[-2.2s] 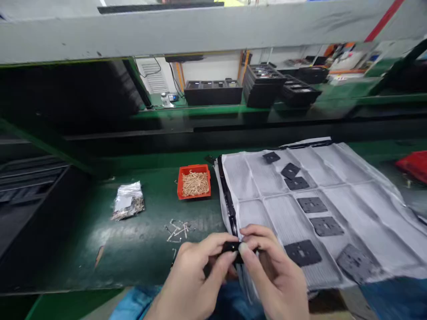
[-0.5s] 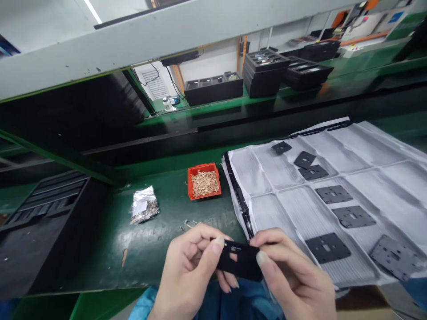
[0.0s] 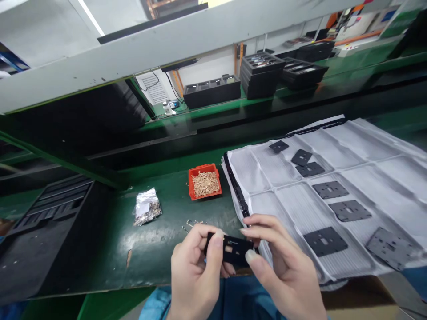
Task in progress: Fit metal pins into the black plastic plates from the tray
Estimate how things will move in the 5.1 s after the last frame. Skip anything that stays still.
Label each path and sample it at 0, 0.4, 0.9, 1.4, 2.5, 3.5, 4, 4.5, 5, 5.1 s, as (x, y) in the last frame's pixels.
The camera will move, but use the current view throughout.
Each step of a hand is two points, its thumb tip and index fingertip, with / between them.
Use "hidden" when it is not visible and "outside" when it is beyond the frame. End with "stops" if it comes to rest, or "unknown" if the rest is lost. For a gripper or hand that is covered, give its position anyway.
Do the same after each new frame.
black plastic plate: (232, 250) (230, 249) (226, 251) (225, 273) (194, 319) outside (171, 156) hidden hidden hidden
left hand: (222, 229)/(225, 245) (215, 236)/(222, 245) (209, 231)/(214, 242) (207, 267)/(219, 270) outside outside (178, 148)/(174, 146) (189, 267)/(192, 271) (194, 256)/(190, 264) (194, 254)/(190, 263)
right hand: (247, 249)/(243, 243) (245, 249)/(252, 230) (241, 237)/(232, 224) (236, 250)/(229, 262) (208, 308)/(212, 305) unknown

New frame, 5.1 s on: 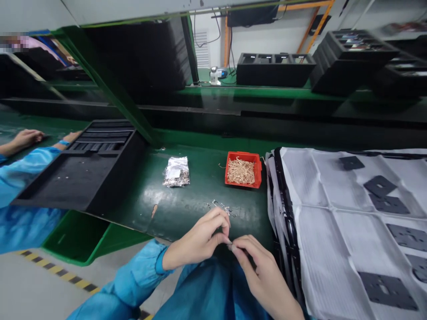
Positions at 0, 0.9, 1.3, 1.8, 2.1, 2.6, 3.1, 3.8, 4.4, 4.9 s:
black plastic plate: (351, 163) (351, 163) (351, 163) (351, 163) (356, 163) (293, 233) (288, 240) (295, 249) (288, 258) (270, 255)
thin bent metal pin: (230, 244) (222, 218) (228, 213) (349, 298) (341, 277) (331, 250) (313, 248) (314, 262) hidden hidden
left hand: (226, 235)/(224, 242) (190, 191)/(197, 195) (215, 243)/(206, 161) (358, 198)/(328, 179) (388, 152)/(375, 142) (307, 236)/(307, 229) (304, 248)/(294, 234) (300, 239)/(298, 252) (301, 237)/(288, 256) (321, 274)/(277, 256)
right hand: (236, 247)/(231, 256) (228, 225)/(221, 225) (243, 209)/(218, 218) (374, 285)/(344, 295) unknown

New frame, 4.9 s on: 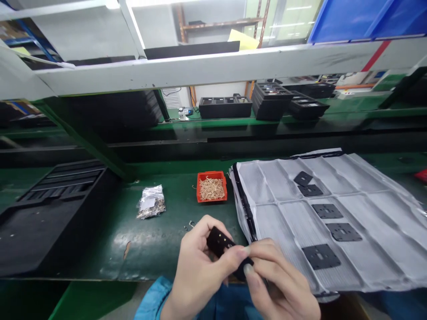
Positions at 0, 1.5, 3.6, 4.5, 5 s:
black plastic plate: (229, 252) (201, 255) hidden hidden (197, 162)
thin bent metal pin: hidden hidden hidden (196, 228) (204, 243)
left hand: (246, 245)/(224, 245) (210, 250)/(213, 252) (194, 229)/(194, 223) (192, 224)/(198, 226) (194, 248)/(202, 241)
right hand: (251, 267)/(247, 282) (234, 249)/(222, 245) (228, 262)/(220, 264) (200, 244)/(198, 254) (201, 246)/(200, 261)

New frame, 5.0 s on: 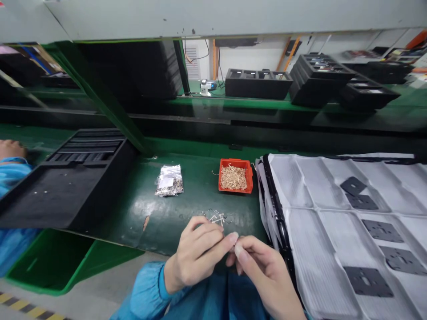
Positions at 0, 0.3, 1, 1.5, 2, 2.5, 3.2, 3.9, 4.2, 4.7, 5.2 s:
black plastic plate: (368, 281) (368, 281) (368, 281) (368, 281) (327, 252) (268, 245) (263, 243) (266, 244) (268, 245) (270, 250) (270, 261)
thin bent metal pin: (236, 243) (234, 242) (216, 220) outside (373, 293) (285, 243) (281, 240) (281, 243) (278, 246) hidden hidden
left hand: (225, 246)/(234, 240) (222, 247)/(237, 241) (197, 224)/(204, 157) (383, 270)/(341, 238) (333, 251)/(325, 247) (274, 249)/(277, 249) (270, 247)/(271, 244) (268, 245)/(276, 239) (261, 239)/(274, 241) (259, 234)/(272, 246) (271, 247)/(264, 252)
right hand: (234, 246)/(229, 259) (235, 249)/(231, 261) (226, 207)/(215, 204) outside (397, 303)/(391, 307) (284, 246)/(282, 250) (277, 241)/(277, 246) (276, 244)/(279, 248) (275, 247)/(274, 248) (284, 250)/(285, 251) (289, 269)/(298, 284)

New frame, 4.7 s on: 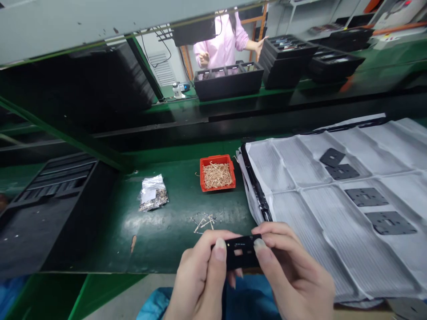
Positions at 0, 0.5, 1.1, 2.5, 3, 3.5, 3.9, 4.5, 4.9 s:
black plastic plate: (239, 252) (237, 267) (245, 270) (193, 137) (200, 141) stops
thin bent metal pin: hidden hidden hidden hidden hidden (209, 230) (207, 239) (202, 232) (194, 234)
left hand: (224, 237)/(243, 246) (239, 249)/(237, 254) (226, 242)/(236, 257) (212, 135)/(208, 130) (204, 218)/(202, 212) (199, 223)/(202, 227) (199, 227)/(205, 235) (159, 216)/(169, 222) (182, 262)/(147, 213)
right hand: (260, 247)/(258, 248) (261, 269)/(265, 287) (262, 253)/(251, 249) (257, 255)/(257, 227) unknown

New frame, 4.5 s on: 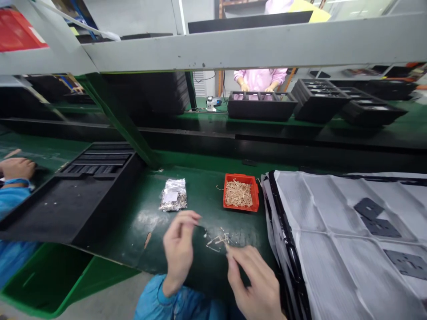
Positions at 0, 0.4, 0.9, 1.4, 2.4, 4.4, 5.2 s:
black plastic plate: (368, 209) (368, 209) (352, 214) (334, 220) (305, 287) (287, 290) (279, 294)
thin bent metal pin: (227, 248) (223, 249) hidden hidden (355, 317) hidden hidden
left hand: (191, 221)/(199, 230) (227, 276)/(199, 219) (407, 214)/(364, 202) (363, 233)/(360, 235) (314, 295)/(307, 300) (285, 264)/(285, 281) unknown
right hand: (232, 255)/(224, 254) (232, 244)/(213, 249) unknown

